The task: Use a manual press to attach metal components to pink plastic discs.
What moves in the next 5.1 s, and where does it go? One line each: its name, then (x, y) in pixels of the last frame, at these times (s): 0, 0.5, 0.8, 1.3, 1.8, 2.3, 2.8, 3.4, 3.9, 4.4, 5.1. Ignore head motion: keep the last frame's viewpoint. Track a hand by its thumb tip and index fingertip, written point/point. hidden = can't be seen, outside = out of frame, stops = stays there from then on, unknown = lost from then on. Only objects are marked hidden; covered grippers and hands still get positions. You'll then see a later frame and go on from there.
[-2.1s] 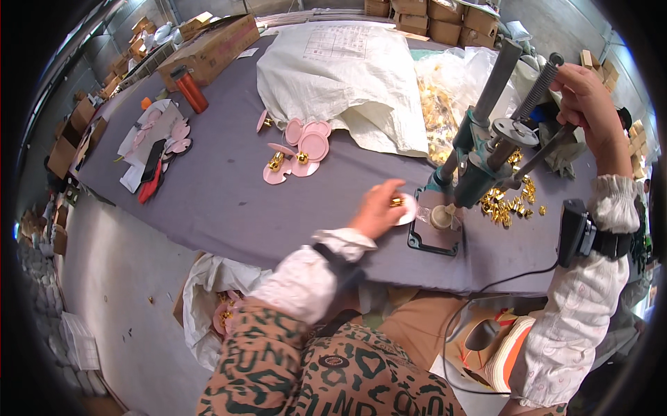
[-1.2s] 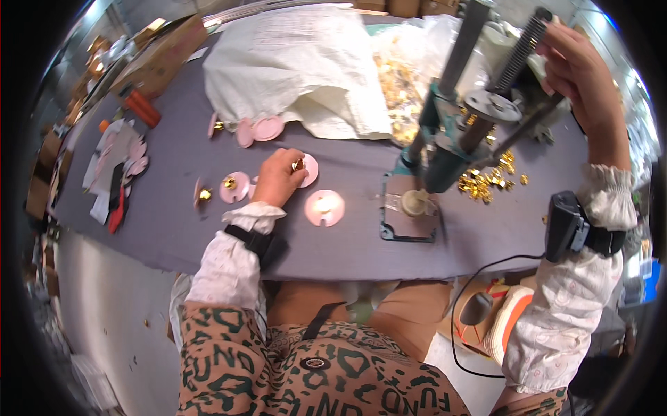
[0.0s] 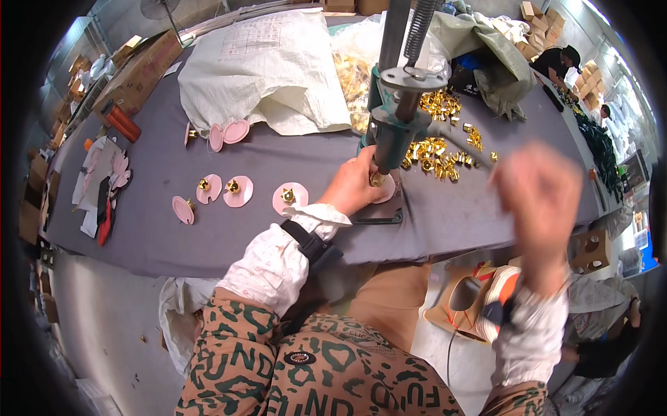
pink disc with gold knob: (291, 198) (267, 221) (254, 236) hidden hidden hidden hidden hidden hidden hidden hidden
pink disc with gold knob: (382, 188) (300, 195) (270, 218) hidden hidden hidden hidden hidden hidden hidden hidden
pink disc with gold knob: (183, 209) (183, 209) (183, 209) (188, 214) (194, 220) (375, 188) (384, 189) (388, 185) (290, 207) stops
pink disc with gold knob: (238, 190) (238, 190) (238, 190) (238, 190) (238, 190) (238, 190) (238, 190) (238, 190) (249, 190) (386, 186) (389, 187)
left hand: (383, 195)/(378, 154) (298, 200)/(289, 185) (270, 225)/(264, 211) (196, 196)/(177, 184) (196, 221)/(189, 211) (380, 195)/(379, 175) (387, 196)/(383, 157) (391, 189)/(382, 156) (249, 194)/(245, 178) (392, 185)/(387, 152) (383, 193)/(381, 171)
right hand: (500, 161)/(504, 189) outside/(482, 20) outside/(486, 13) outside/(481, 20) outside/(483, 26) outside/(469, 8) (503, 22)/(509, 61) outside/(498, 35) outside/(476, 4) outside (453, 247)/(457, 255)

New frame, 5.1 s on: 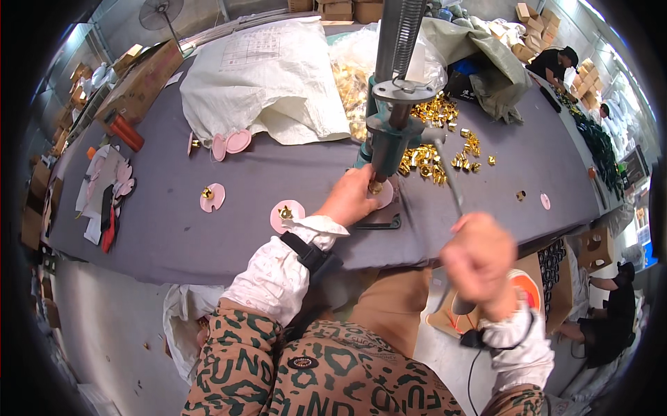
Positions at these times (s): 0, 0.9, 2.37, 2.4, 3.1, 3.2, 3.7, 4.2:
pink disc with gold knob: (288, 216) (222, 274) hidden hidden hidden hidden hidden hidden
pink disc with gold knob: (381, 193) (231, 257) hidden hidden hidden hidden hidden hidden
pink disc with gold knob: (212, 197) (212, 197) (380, 194) (381, 194) (290, 218) stops
pink disc with gold knob: (192, 144) (192, 144) (192, 144) (192, 144) (192, 144) (192, 144) (192, 151) (377, 198)
left hand: (377, 200)/(375, 178) (229, 261)/(225, 253) (379, 197)/(368, 152) (381, 197)/(370, 151) (289, 221)/(290, 196) (240, 172)/(238, 164) (199, 151)/(191, 153) (376, 204)/(375, 186)
right hand: (444, 250)/(448, 257) outside/(467, 12) (442, 254)/(450, 260) (425, 269)/(434, 272) (474, 8)/(476, 21) (482, 9)/(481, 20) outside/(449, 3) outside/(434, 2)

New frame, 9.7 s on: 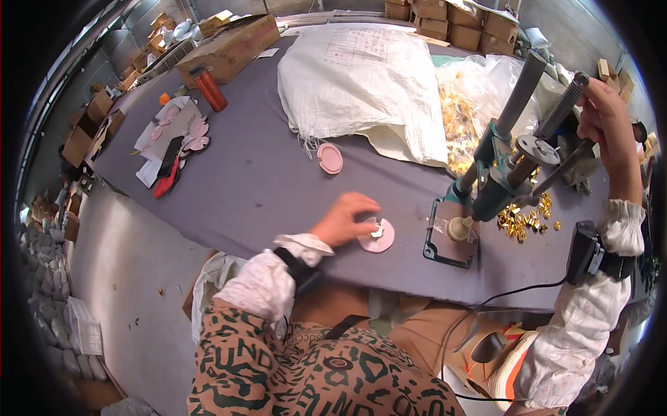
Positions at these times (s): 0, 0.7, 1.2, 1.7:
green manual press with lever: (498, 182) (501, 186) (503, 177) (567, 191)
pink disc with gold knob: (376, 235) (365, 226) (365, 226) hidden
pink disc with gold knob: (329, 158) (452, 225) (457, 227) (436, 226)
left hand: (373, 230)/(377, 212) (449, 230)/(455, 217) (454, 229)/(458, 211) (449, 225)/(453, 204)
right hand: (581, 76)/(582, 100) (563, 59)/(565, 75) (615, 190)/(596, 208) (564, 197)/(557, 222)

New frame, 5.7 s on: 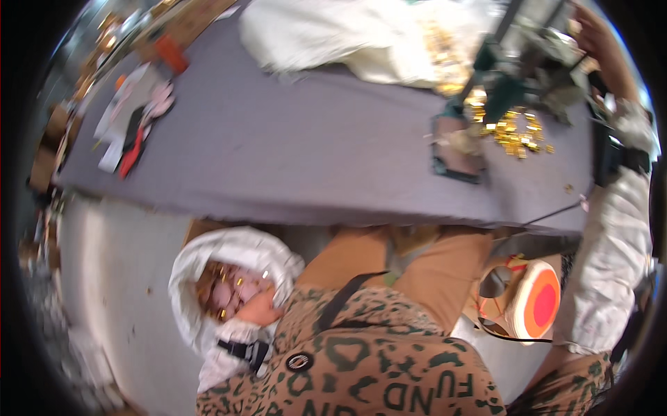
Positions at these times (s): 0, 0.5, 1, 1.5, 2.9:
green manual press with lever: (498, 94) (510, 88) (456, 91) (405, 111) (578, 165)
left hand: (278, 312)/(274, 296) (409, 138)/(411, 112) (457, 99)/(465, 84) (418, 108)/(419, 95) (548, 156)/(554, 156)
right hand: (563, 11)/(558, 5) (584, 64)/(585, 53) (434, 190)/(481, 167) (419, 208)/(467, 171) (544, 207)/(577, 207)

